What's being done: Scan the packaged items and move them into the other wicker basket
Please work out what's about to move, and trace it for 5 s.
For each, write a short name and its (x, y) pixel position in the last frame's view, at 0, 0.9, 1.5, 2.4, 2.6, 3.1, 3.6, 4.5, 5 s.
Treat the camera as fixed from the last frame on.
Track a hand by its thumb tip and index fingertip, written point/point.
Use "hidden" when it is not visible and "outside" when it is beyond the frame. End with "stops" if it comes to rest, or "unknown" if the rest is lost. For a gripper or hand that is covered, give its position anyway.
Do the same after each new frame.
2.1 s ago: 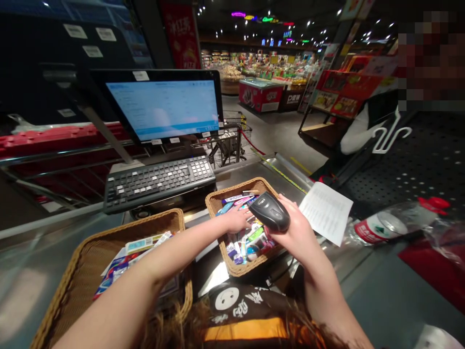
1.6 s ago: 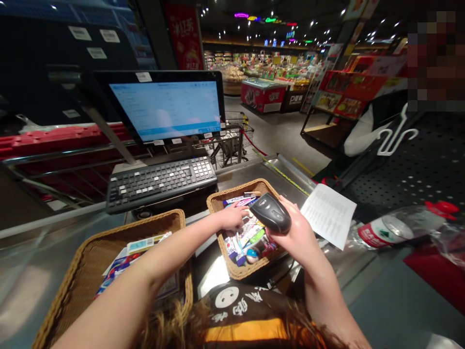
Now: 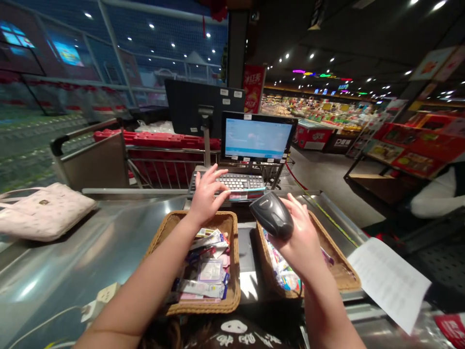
black handheld barcode scanner: (272, 214) (243, 236) (238, 241) (276, 235) (307, 231) (337, 231) (342, 227) (332, 224) (294, 212)
flat teal striped packet: (243, 196) (216, 210) (209, 261) (201, 285) stops
slim white packet with blue end: hidden hidden hidden hidden hidden hidden hidden (286, 209) (257, 186)
left hand: (228, 191)/(227, 196) (193, 209)/(193, 213) (193, 253)/(191, 258) (239, 236)/(240, 233) (270, 242)/(269, 238) (297, 263)/(299, 258) (295, 264)/(297, 263) (282, 213)/(281, 210) (248, 190)/(246, 186)
right hand: (273, 230)/(269, 209) (246, 253)/(239, 234) (240, 257)/(233, 240) (279, 251)/(274, 232) (306, 246)/(306, 226) (331, 242)/(337, 227) (336, 239)/(341, 222) (328, 235)/(331, 216) (294, 225)/(290, 204)

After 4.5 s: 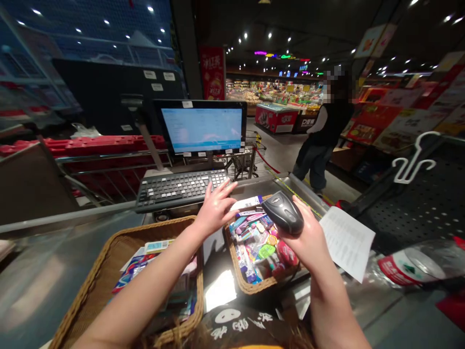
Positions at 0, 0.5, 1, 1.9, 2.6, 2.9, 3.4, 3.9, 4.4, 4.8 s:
black handheld barcode scanner: (283, 213) (236, 213) (208, 231) (174, 251) (163, 266) (193, 258) (279, 236) (292, 221) (286, 213) (292, 215)
slim white packet with blue end: (246, 204) (205, 186) (176, 189) (149, 226) (141, 254) (145, 250) (153, 245) stops
left hand: (237, 210)/(237, 207) (186, 197)/(187, 191) (152, 203)/(155, 196) (126, 241)/(130, 236) (128, 261)/(131, 254) (154, 243)/(157, 234) (245, 223)/(242, 221) (253, 229)/(252, 230) (252, 232)/(253, 227) (251, 228)/(251, 225)
right hand: (280, 226)/(282, 205) (237, 228)/(230, 205) (215, 249)/(200, 228) (179, 269)/(167, 250) (169, 285)/(158, 263) (200, 276)/(187, 258) (279, 253)/(278, 226) (289, 233)/(291, 214) (284, 226)/(286, 206) (288, 227)/(290, 208)

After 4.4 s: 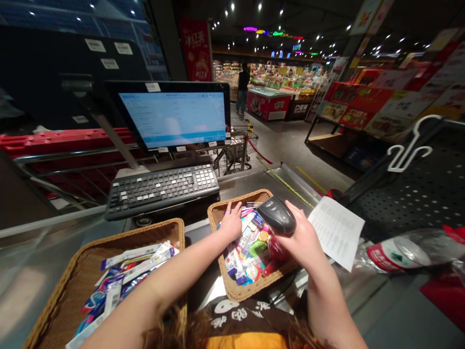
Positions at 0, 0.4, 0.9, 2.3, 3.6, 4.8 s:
black handheld barcode scanner: (276, 215) (282, 217) (277, 220) (185, 256) (146, 288) (286, 221)
slim clear and white pen packet: (247, 214) (248, 216) (245, 215) (153, 218) (142, 273) (143, 270)
left hand: (242, 231)/(243, 225) (240, 228)/(240, 224) (234, 212)/(238, 213) (114, 209)/(132, 212) (106, 287)/(108, 281) (241, 246)/(247, 233)
right hand: (274, 229)/(276, 207) (278, 231)/(280, 209) (274, 235)/(275, 213) (200, 275)/(176, 253) (158, 309)/(137, 283) (282, 236)/(284, 215)

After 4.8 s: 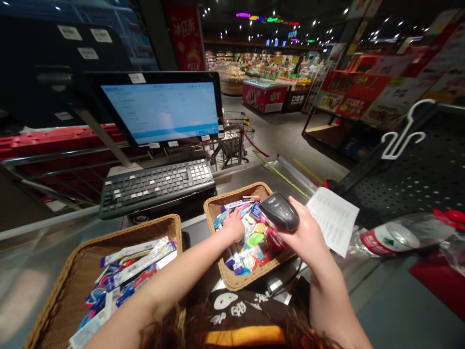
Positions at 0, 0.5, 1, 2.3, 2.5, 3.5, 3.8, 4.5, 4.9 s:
black handheld barcode scanner: (280, 211) (275, 209) (274, 210) (121, 285) (120, 288) (150, 274) (179, 258) (282, 228) (307, 225)
long pink cartoon princess packet: hidden (250, 224) (234, 203) (108, 237) (105, 239) (119, 289) (119, 288) (118, 284) (118, 284)
left hand: (238, 238)/(244, 226) (243, 223)/(247, 221) (222, 203)/(223, 207) (70, 250)/(81, 252) (65, 253)/(77, 255) (111, 273)/(109, 277) (136, 253)/(135, 255) (248, 231)/(255, 218) (264, 224)/(272, 219)
right hand: (275, 226)/(278, 205) (273, 222)/(275, 203) (269, 223)/(275, 201) (130, 310)/(106, 286) (129, 314)/(106, 289) (156, 296)/(144, 278) (189, 278)/(174, 256) (277, 243)/(282, 218) (301, 238)/(307, 216)

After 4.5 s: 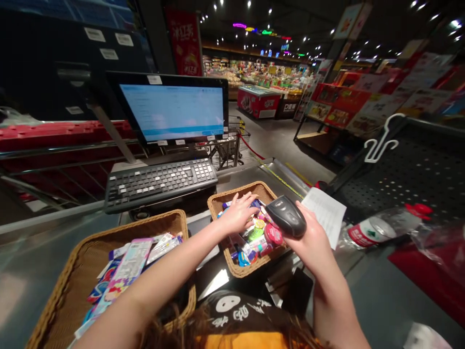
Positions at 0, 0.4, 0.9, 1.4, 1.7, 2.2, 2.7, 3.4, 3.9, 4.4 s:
black handheld barcode scanner: (286, 216) (306, 215) (309, 213) (312, 215) (312, 216) (299, 213) (246, 210) (177, 244) (164, 256) (170, 253)
small pink plastic packaged item: (273, 221) (273, 221) (274, 221) (275, 230) (277, 231) (260, 203) (211, 189) (141, 195) (128, 204) (135, 213)
left hand: (252, 224)/(258, 212) (264, 220)/(271, 215) (272, 226)/(269, 217) (275, 234)/(270, 224) (274, 235)/(273, 227) (255, 206)/(257, 202) (196, 197)/(199, 191) (118, 209)/(122, 201) (105, 219)/(110, 210) (114, 226)/(119, 218)
right hand: (282, 230)/(284, 208) (301, 225)/(306, 207) (305, 224)/(309, 207) (308, 225)/(310, 208) (308, 226)/(310, 209) (296, 226)/(297, 205) (249, 228)/(242, 206) (188, 262)/(170, 241) (174, 276)/(154, 257) (181, 272)/(164, 253)

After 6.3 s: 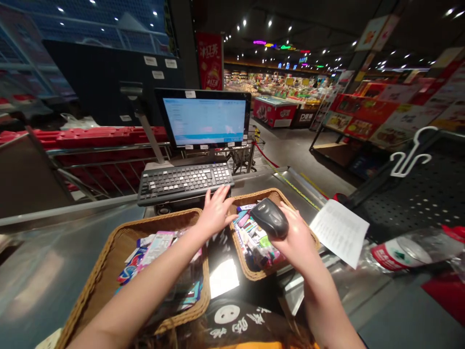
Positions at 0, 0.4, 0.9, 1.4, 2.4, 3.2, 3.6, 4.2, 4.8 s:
black handheld barcode scanner: (270, 218) (307, 210) (307, 206) (310, 207) (292, 205) (228, 199) (220, 205) (212, 218) (199, 232)
blue and red packet: hidden (268, 209) (268, 209) (271, 210) (255, 199) (200, 171) (197, 172) (186, 183) (176, 220)
left hand: (236, 215)/(234, 202) (275, 213)/(266, 209) (275, 212)/(268, 207) (269, 211)/(269, 206) (245, 199)/(247, 196) (176, 178)/(181, 173) (172, 181)/(176, 174) (162, 193)/(165, 187) (158, 229)/(159, 227)
right hand: (271, 233)/(268, 213) (303, 220)/(308, 203) (304, 216)/(306, 201) (309, 216)/(310, 201) (291, 216)/(291, 198) (230, 215)/(223, 193) (223, 222)/(216, 202) (219, 236)/(206, 218) (207, 248)/(193, 233)

